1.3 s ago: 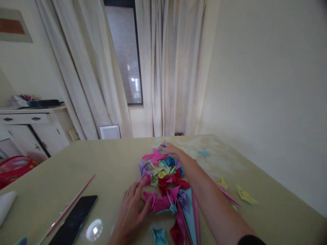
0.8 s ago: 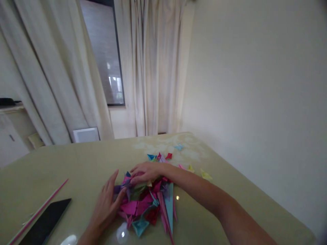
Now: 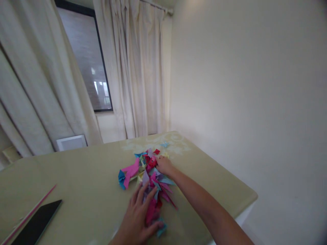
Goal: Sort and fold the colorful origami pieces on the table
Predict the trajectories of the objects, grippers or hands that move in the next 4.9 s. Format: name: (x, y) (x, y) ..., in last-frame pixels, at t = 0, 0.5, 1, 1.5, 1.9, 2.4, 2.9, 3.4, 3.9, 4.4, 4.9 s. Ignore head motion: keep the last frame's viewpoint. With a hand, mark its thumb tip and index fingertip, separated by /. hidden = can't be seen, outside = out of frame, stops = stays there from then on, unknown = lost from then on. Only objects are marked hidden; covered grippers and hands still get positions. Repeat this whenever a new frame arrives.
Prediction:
pile of colorful origami pieces: (147, 178) (137, 178) (137, 174) (137, 174) (139, 171) (136, 173) (138, 176) (141, 166) (132, 173) (133, 167) (135, 167)
left hand: (158, 218)/(155, 187) (169, 190)/(171, 174) (117, 178)/(112, 174) (164, 218)/(157, 186) (162, 182)/(164, 166) unknown
right hand: (155, 166)/(154, 161) (159, 160)/(155, 156) (154, 173)/(154, 164) (145, 164)/(142, 154) (168, 170)/(167, 162) (149, 172)/(151, 159) (137, 164)/(137, 155) (147, 194)/(149, 173) (138, 166)/(140, 158) (150, 182)/(150, 164) (156, 159)/(159, 147)

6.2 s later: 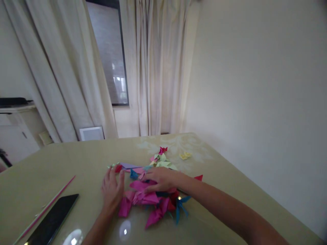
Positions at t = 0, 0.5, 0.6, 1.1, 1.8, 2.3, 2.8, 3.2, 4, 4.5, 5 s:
pile of colorful origami pieces: (152, 189) (159, 194) (160, 192) (161, 193) (163, 191) (152, 178) (133, 185) (129, 183) (127, 185) stops
blue origami crane: hidden hidden hidden hidden hidden hidden (141, 213) (167, 183) (185, 167) stops
magenta origami crane: hidden hidden hidden hidden hidden hidden hidden hidden (153, 205) (157, 201) (169, 204)
left hand: (120, 171)/(118, 166) (148, 173)/(144, 167) (153, 178)/(149, 171) (127, 196)/(134, 191) (194, 241)/(190, 194) (148, 189)/(149, 175) outside/(175, 225) (162, 193)/(165, 176) (152, 192)/(152, 189) (157, 193)/(157, 188) (167, 199)/(168, 198)
right hand: (145, 195)/(140, 183) (185, 194)/(186, 173) (184, 186)/(186, 169) (166, 157)/(166, 148) (180, 169)/(175, 159) (178, 189)/(180, 166) unknown

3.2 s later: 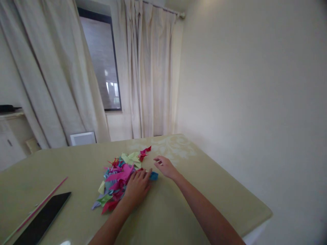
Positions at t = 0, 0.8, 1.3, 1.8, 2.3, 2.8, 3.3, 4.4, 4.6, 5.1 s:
blue origami crane: (154, 176) (171, 162) stops
magenta origami crane: hidden (140, 194) (144, 191) (153, 191) (182, 159) (180, 167) (180, 167) (182, 161) stops
left hand: (149, 185)/(153, 171) (140, 184)/(140, 182) (143, 183)/(144, 181) (151, 186)/(152, 186) (143, 190)/(148, 185) (144, 190)/(148, 183) stops
right hand: (154, 164)/(151, 160) (170, 164)/(171, 164) (175, 166)/(174, 164) (154, 185)/(152, 183) (185, 156)/(183, 158) (186, 158)/(183, 159) (185, 165)/(183, 162) (185, 160)/(183, 161) stops

